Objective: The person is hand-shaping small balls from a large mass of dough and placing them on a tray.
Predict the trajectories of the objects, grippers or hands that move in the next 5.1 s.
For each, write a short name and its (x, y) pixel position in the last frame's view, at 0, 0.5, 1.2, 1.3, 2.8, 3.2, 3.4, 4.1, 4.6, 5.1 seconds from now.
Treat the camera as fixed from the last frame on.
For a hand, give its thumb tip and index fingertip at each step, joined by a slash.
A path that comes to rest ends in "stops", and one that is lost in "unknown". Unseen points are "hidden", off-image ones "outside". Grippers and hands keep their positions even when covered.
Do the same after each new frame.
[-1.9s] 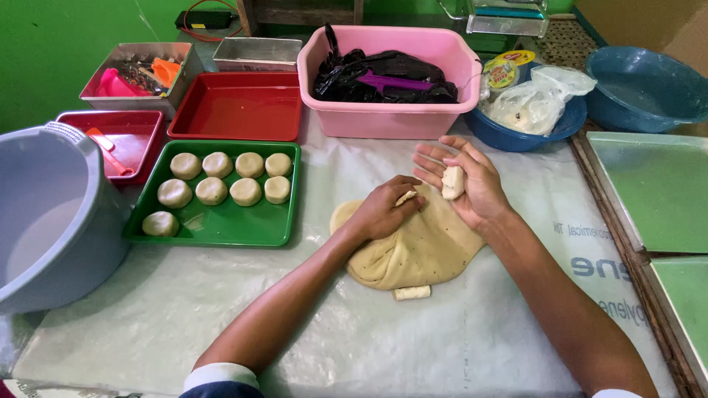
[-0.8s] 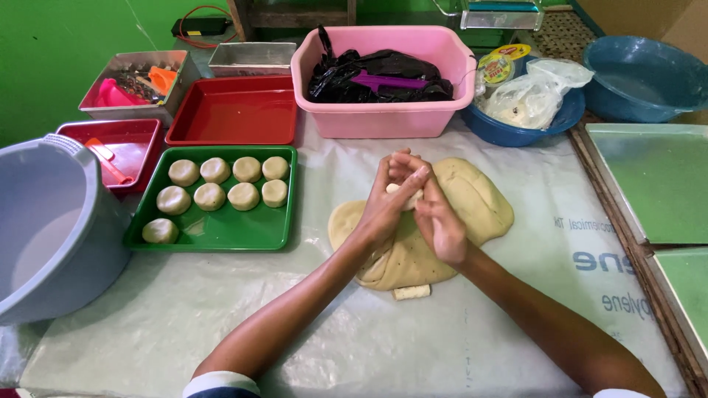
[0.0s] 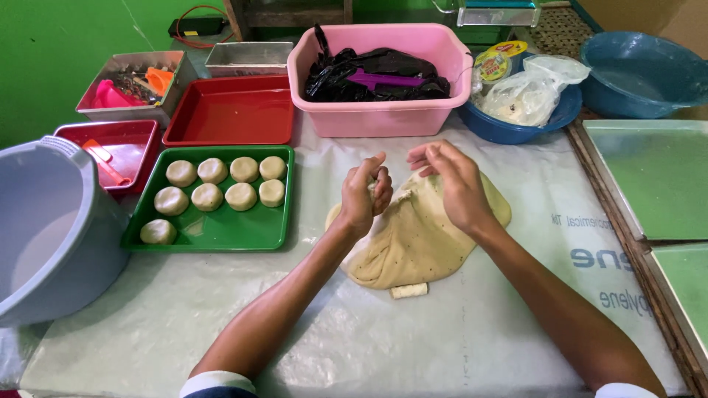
small dough ball: (373, 188) (401, 177) (405, 185) (410, 184) (400, 184) (398, 185) (407, 183) (404, 191) (400, 184) (402, 185)
left hand: (379, 153)/(376, 194) (394, 157)/(409, 164) (391, 172)/(392, 155) (399, 171)/(404, 161) (430, 198)/(416, 190) (424, 189)/(415, 195) (413, 173)/(413, 182) (424, 200)/(413, 193) (413, 189)/(408, 190) (401, 171)/(409, 179)
right hand: (433, 149)/(412, 151) (417, 167)/(411, 148) (393, 196)/(392, 159) (393, 194)/(394, 161) (400, 192)/(400, 170) (399, 209)/(390, 161) (395, 197)/(403, 165) (386, 189)/(390, 180) (389, 192)/(385, 154) (383, 205)/(389, 153)

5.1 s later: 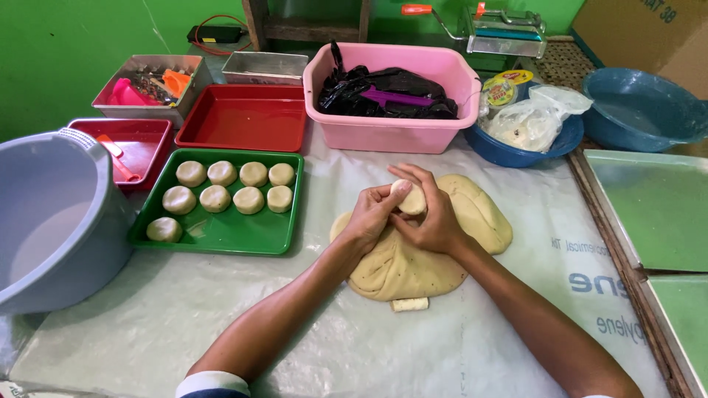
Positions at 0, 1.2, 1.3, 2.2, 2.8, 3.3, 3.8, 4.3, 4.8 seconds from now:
left hand: (409, 185)/(416, 193) (414, 194)/(414, 202) (413, 190)/(416, 201) (421, 203)/(420, 206) (413, 190)/(416, 201) (434, 212)/(425, 206) (429, 216)/(420, 205) (408, 187)/(417, 198) (420, 203)/(420, 204)
right hand: (391, 216)/(400, 167) (394, 207)/(393, 184) (394, 207)/(394, 190) (391, 210)/(393, 181) (396, 215)/(400, 173) (389, 216)/(390, 178) (393, 210)/(391, 188) (391, 211)/(400, 191) (395, 205)/(402, 197)

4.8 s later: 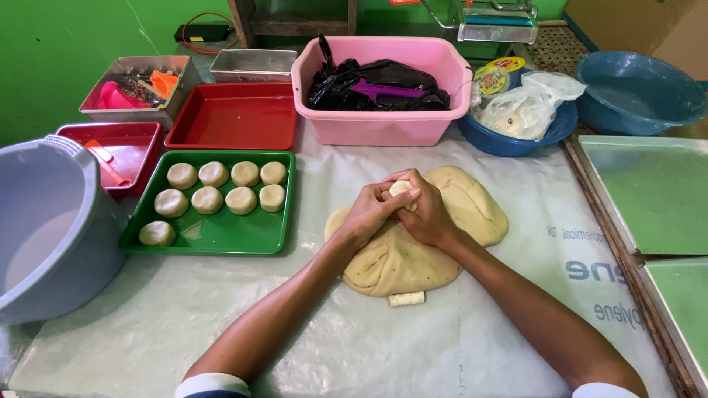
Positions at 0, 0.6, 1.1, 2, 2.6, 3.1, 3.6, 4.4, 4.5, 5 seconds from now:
small dough ball: (403, 193) (400, 195) (392, 189) (381, 209) (374, 191) (375, 204) (375, 205) (365, 195) (367, 194) (372, 203)
left hand: (412, 195)/(412, 196) (417, 198)/(413, 200) (403, 181)/(403, 181) (385, 171)/(394, 208) (371, 172)/(382, 168) (383, 176)/(387, 193) (375, 191)/(401, 171) (363, 162)/(369, 198) (365, 163)/(369, 201) (369, 161)/(378, 197)
right hand: (387, 198)/(393, 190) (383, 203)/(393, 170) (399, 193)/(394, 158) (404, 175)/(392, 173) (397, 201)/(400, 197) (405, 201)/(399, 203) (407, 180)/(405, 155) (399, 201)/(391, 190) (404, 196)/(395, 188) (420, 185)/(415, 172)

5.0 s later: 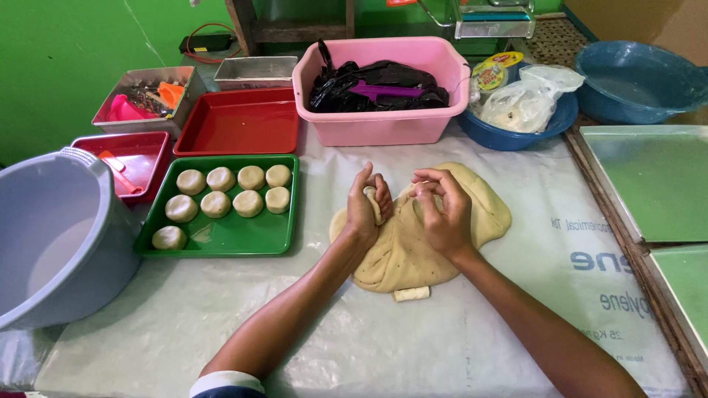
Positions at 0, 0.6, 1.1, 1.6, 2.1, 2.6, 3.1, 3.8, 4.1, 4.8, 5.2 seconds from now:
small dough ball: (373, 205) hidden hidden hidden (393, 228) (422, 215) (386, 205) (417, 210) (431, 212) (398, 220) (457, 225)
left hand: (369, 163)/(378, 198) (380, 162)/(384, 196) (388, 156)/(413, 179) (398, 159)/(429, 177) (367, 164)/(405, 156) (456, 204)/(460, 199) (395, 173)/(398, 205) (384, 168)/(430, 174) (373, 164)/(407, 162) (378, 189)/(386, 121) (491, 297)/(449, 186)
right hand: (419, 185)/(414, 173) (412, 190)/(413, 173) (384, 226)/(386, 185) (424, 173)/(430, 205) (370, 243)/(375, 205) (432, 206)/(445, 151) (427, 193)/(421, 167) (412, 192)/(409, 177) (409, 197)/(406, 185) (409, 213)/(398, 177) (497, 165)/(455, 125)

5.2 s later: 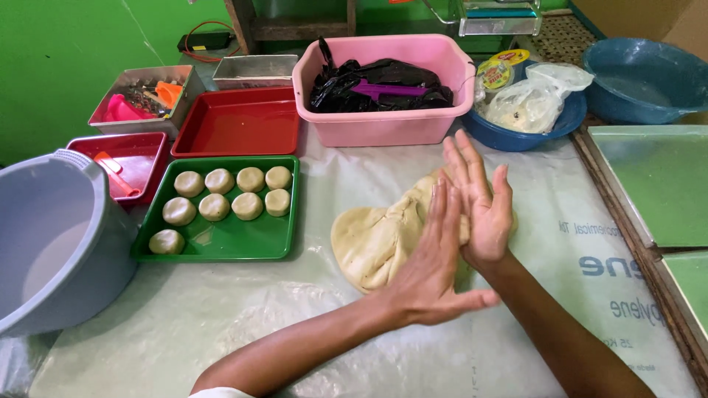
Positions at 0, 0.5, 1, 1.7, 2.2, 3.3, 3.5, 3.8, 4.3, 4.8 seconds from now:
small dough ball: (462, 229) (414, 213) (411, 220) (407, 230) hidden hidden (445, 234) (444, 235) (443, 237) (390, 236)
left hand: (499, 302)/(454, 189) (437, 210)/(398, 143) (415, 198)/(383, 136) (408, 210)/(397, 137) (481, 299)/(463, 176) (405, 199)/(384, 139) (469, 268)/(435, 180) (452, 268)/(437, 172) (462, 255)/(436, 185) (379, 183)/(369, 143)
right hand: (503, 167)/(459, 127) (462, 194)/(420, 165) (429, 224)/(404, 193) (430, 219)/(394, 196) (461, 189)/(422, 168) (428, 225)/(396, 182) (492, 188)/(441, 147) (446, 230)/(408, 196) (481, 193)/(442, 145) (403, 237)/(386, 197)

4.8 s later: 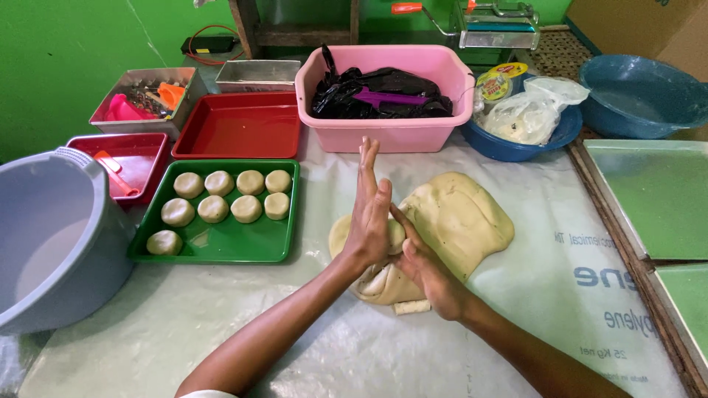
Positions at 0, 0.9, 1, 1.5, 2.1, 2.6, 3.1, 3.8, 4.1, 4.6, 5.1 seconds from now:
small dough ball: (394, 235) (404, 235) (407, 230) (418, 209) (409, 205) (402, 195) (397, 199) (404, 199) (399, 198) (404, 208) (400, 211)
left hand: (386, 182)/(377, 142) (403, 192)/(384, 145) (421, 207)/(405, 163) (444, 221)/(431, 192) (415, 186)/(417, 199) (417, 199)/(413, 202) (399, 183)/(410, 199) (415, 207)/(412, 203) (411, 207)/(411, 203) (408, 199)/(407, 211) (407, 204)/(409, 205)
right hand: (407, 237)/(390, 197) (415, 223)/(390, 194) (435, 208)/(402, 176) (452, 203)/(442, 170) (397, 220)/(409, 190) (388, 211)/(387, 181) (379, 213)/(384, 177) (386, 205)/(386, 190) (382, 207)/(383, 181) (380, 214)/(380, 194) (380, 221)/(374, 189)

